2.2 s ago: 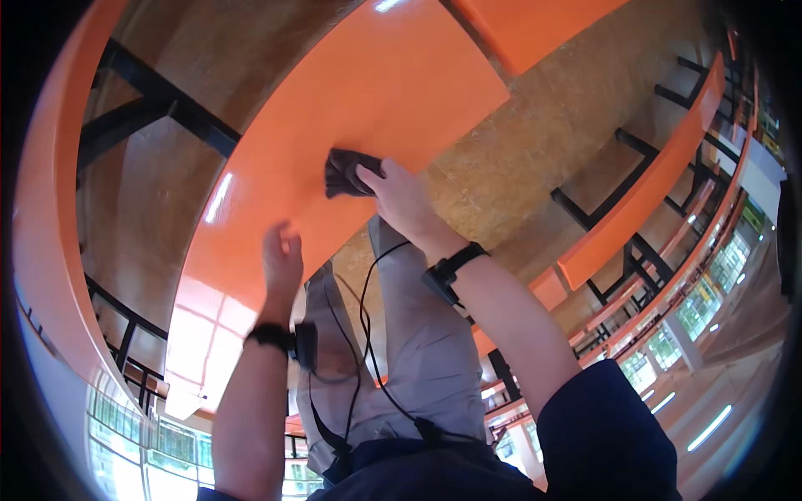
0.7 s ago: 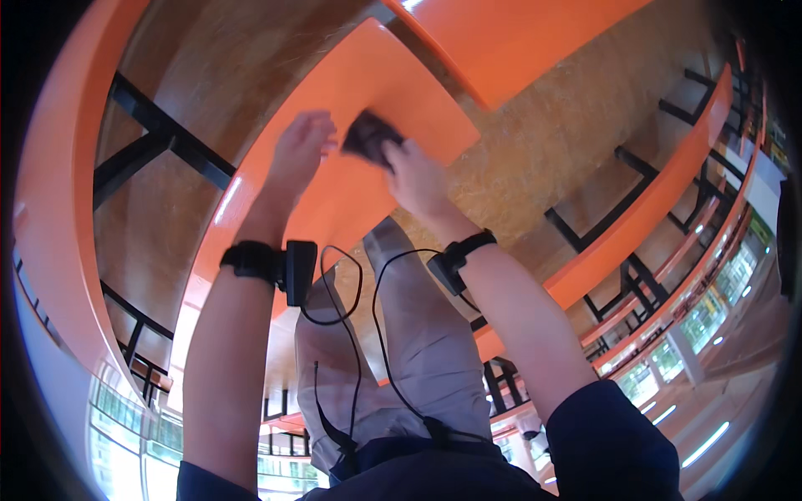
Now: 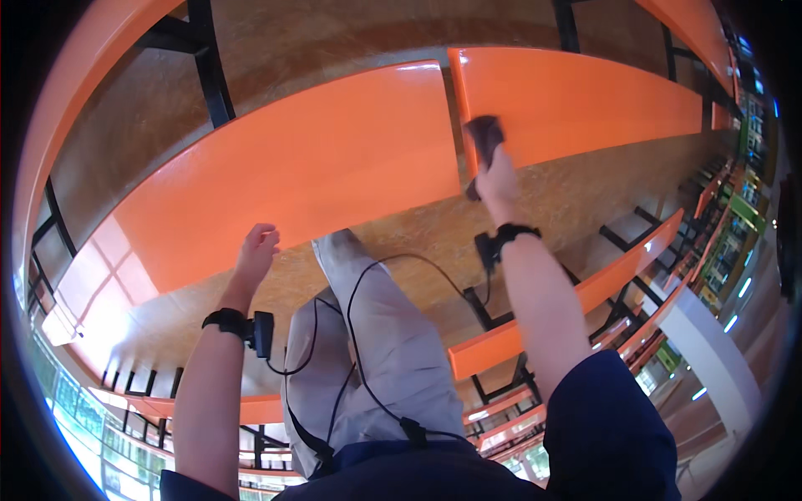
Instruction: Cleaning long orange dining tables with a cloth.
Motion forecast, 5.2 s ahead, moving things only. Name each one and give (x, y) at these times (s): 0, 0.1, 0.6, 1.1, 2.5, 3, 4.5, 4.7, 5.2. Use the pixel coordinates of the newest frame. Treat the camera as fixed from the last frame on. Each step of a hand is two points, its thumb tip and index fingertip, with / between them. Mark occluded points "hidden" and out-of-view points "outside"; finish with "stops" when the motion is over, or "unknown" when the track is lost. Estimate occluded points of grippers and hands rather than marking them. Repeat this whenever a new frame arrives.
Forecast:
dark brown cloth: (484, 142) (462, 161) (491, 151) (536, 70) (480, 177) (516, 63) (512, 136) (460, 143) (518, 152)
left hand: (275, 231)/(275, 228) (305, 232)/(303, 228) (426, 167)/(427, 94) outside outside outside unknown
right hand: (481, 162)/(494, 147) (460, 184)/(471, 165) (498, 165)/(501, 145) (534, 84)/(539, 73) (500, 188)/(490, 167) (517, 90)/(522, 64) (504, 166)/(516, 136) (460, 175)/(468, 141) (518, 173)/(526, 153)

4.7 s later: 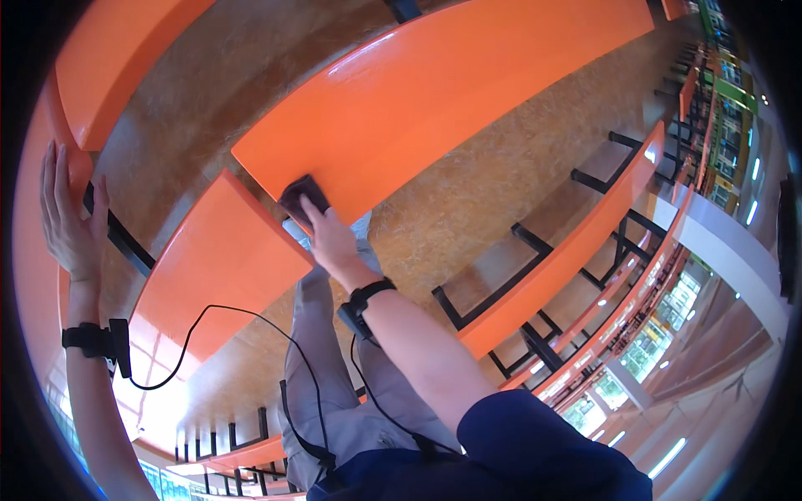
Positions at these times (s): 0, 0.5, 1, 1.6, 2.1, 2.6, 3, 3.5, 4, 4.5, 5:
dark brown cloth: (305, 200) (376, 172) (447, 72) (365, 90) (393, 61) (443, 110) (483, 20) (386, 158) (520, 85) (520, 42) (470, 24)
left hand: (81, 170)/(62, 144) (125, 177)/(87, 131) (237, 5)/outside (193, 41)/outside (199, 36)/outside (178, 10)/outside outside (193, 3)/outside outside outside outside
right hand: (319, 231)/(311, 194) (382, 197)/(387, 167) (433, 92)/(446, 74) (397, 104)/(375, 91) (406, 93)/(398, 67) (461, 131)/(453, 109) (490, 45)/(488, 24) (410, 179)/(397, 151) (510, 103)/(517, 81) (513, 59)/(519, 41) (486, 46)/(481, 27)

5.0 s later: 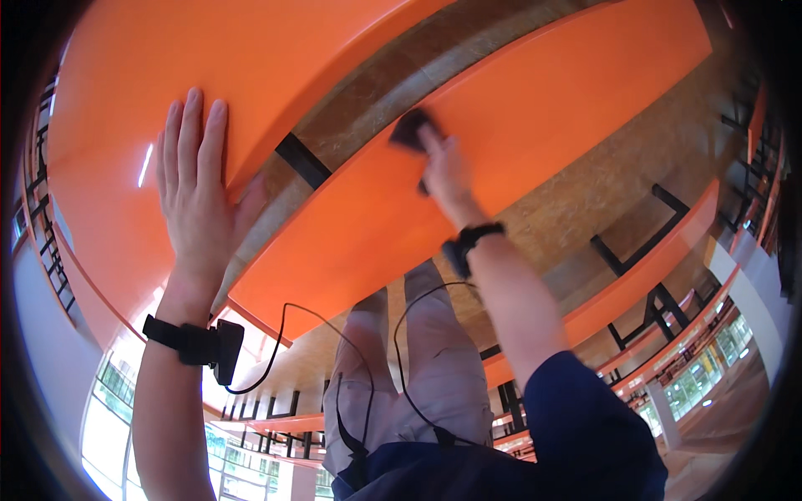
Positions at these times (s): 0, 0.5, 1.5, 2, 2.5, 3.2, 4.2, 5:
dark brown cloth: (415, 132) (326, 213) (573, 362) (618, 324) (670, 240) (432, 147) (371, 245) (647, 73)
left hand: (244, 167)/(220, 98) (250, 154)/(230, 82) unknown
right hand: (435, 157)/(431, 130) (344, 224)/(333, 215) (566, 372)/(578, 357) (616, 325)/(617, 315) (673, 254)/(678, 232) (468, 162)/(459, 156) (398, 255)/(372, 240) (649, 89)/(647, 61)

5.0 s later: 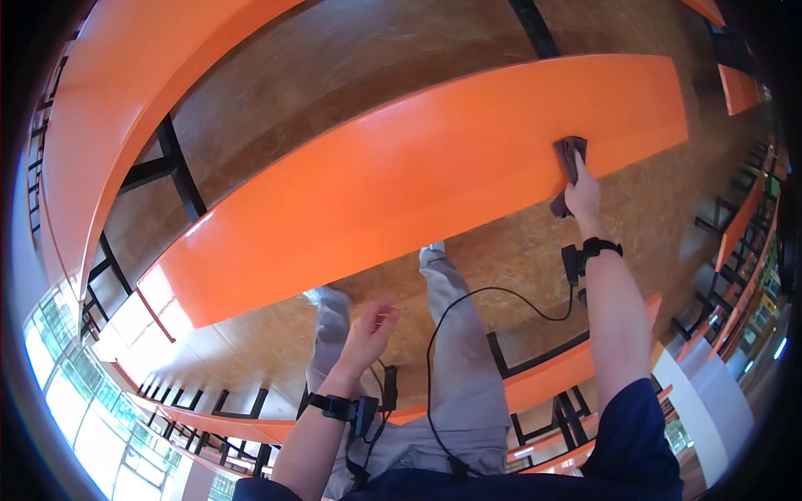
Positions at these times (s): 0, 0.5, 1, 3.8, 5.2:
dark brown cloth: (570, 162) (350, 234) (336, 175) (657, 86) (639, 91)
left hand: (392, 317)/(390, 306) (346, 335)/(346, 324) (366, 328)/(364, 320) (610, 234)/(602, 217) (579, 262)/(565, 256)
right hand: (568, 181)/(575, 147) (369, 260)/(357, 230) (366, 189)/(350, 171) (665, 103)/(665, 84) (644, 102)/(644, 92)

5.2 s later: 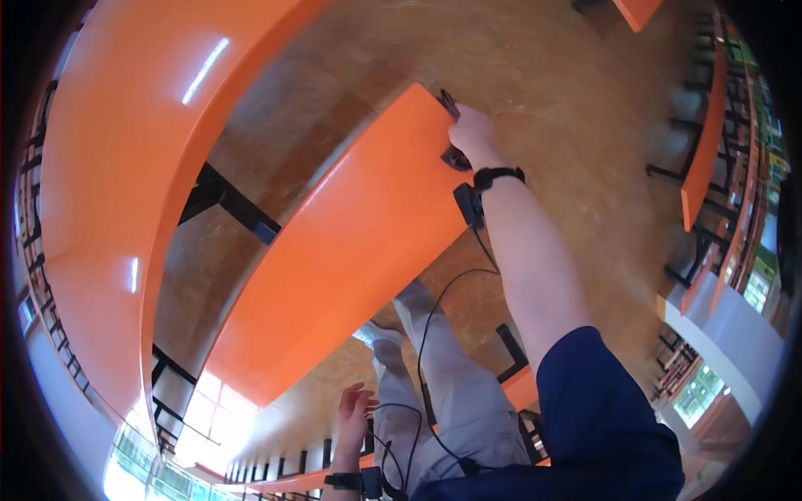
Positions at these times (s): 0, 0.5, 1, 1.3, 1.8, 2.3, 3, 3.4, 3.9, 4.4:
dark brown cloth: (450, 110) (355, 287) (654, 149) (687, 172) (686, 115) outside hidden hidden hidden hidden
left hand: (364, 395)/(362, 385) (402, 388)/(396, 378) (468, 399)/(452, 387) (479, 303)/(465, 292) (539, 127)/(517, 127) outside unknown
right hand: (459, 124)/(462, 103) (380, 282)/(358, 278) (645, 149)/(648, 135) (685, 169)/(684, 160) (687, 119)/(681, 110) outside unknown

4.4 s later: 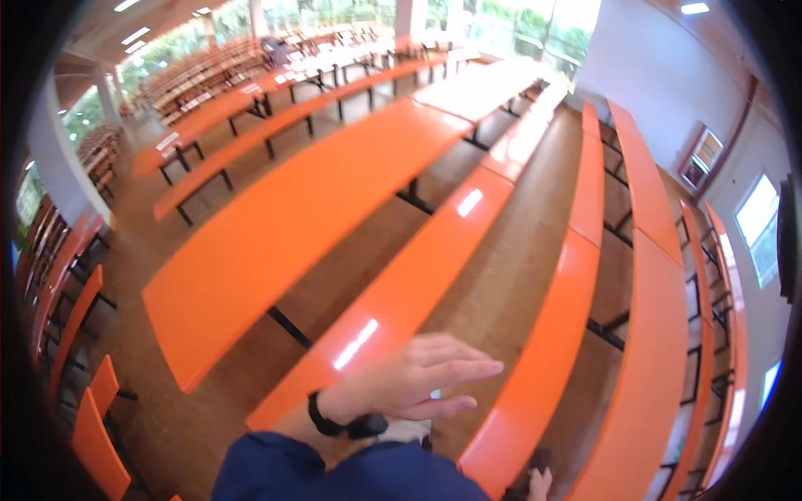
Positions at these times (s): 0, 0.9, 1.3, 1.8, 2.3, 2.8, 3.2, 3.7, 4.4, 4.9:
dark brown cloth: (538, 465) (582, 306) (589, 270) (598, 217) (602, 182) (602, 154) (601, 138) (592, 133) (596, 111) (594, 112)
left hand: (473, 397)/(489, 372) (493, 197)/(490, 190) (479, 212)/(471, 213) (514, 159)/(509, 160) (525, 152)/(520, 155) (542, 115)/(538, 117) (535, 120)/(532, 123) (541, 97)/(539, 99) (546, 96)/(544, 98) (555, 86)/(553, 88)
right hand: (531, 467)/(536, 460) (583, 309)/(582, 310) (586, 271)/(586, 274) (588, 224)/(588, 228) (601, 181)/(603, 186) (592, 162)/(592, 167) (601, 137)/(602, 140) (592, 131)/(593, 135) (596, 110)/(597, 113) (595, 111)/(595, 114)

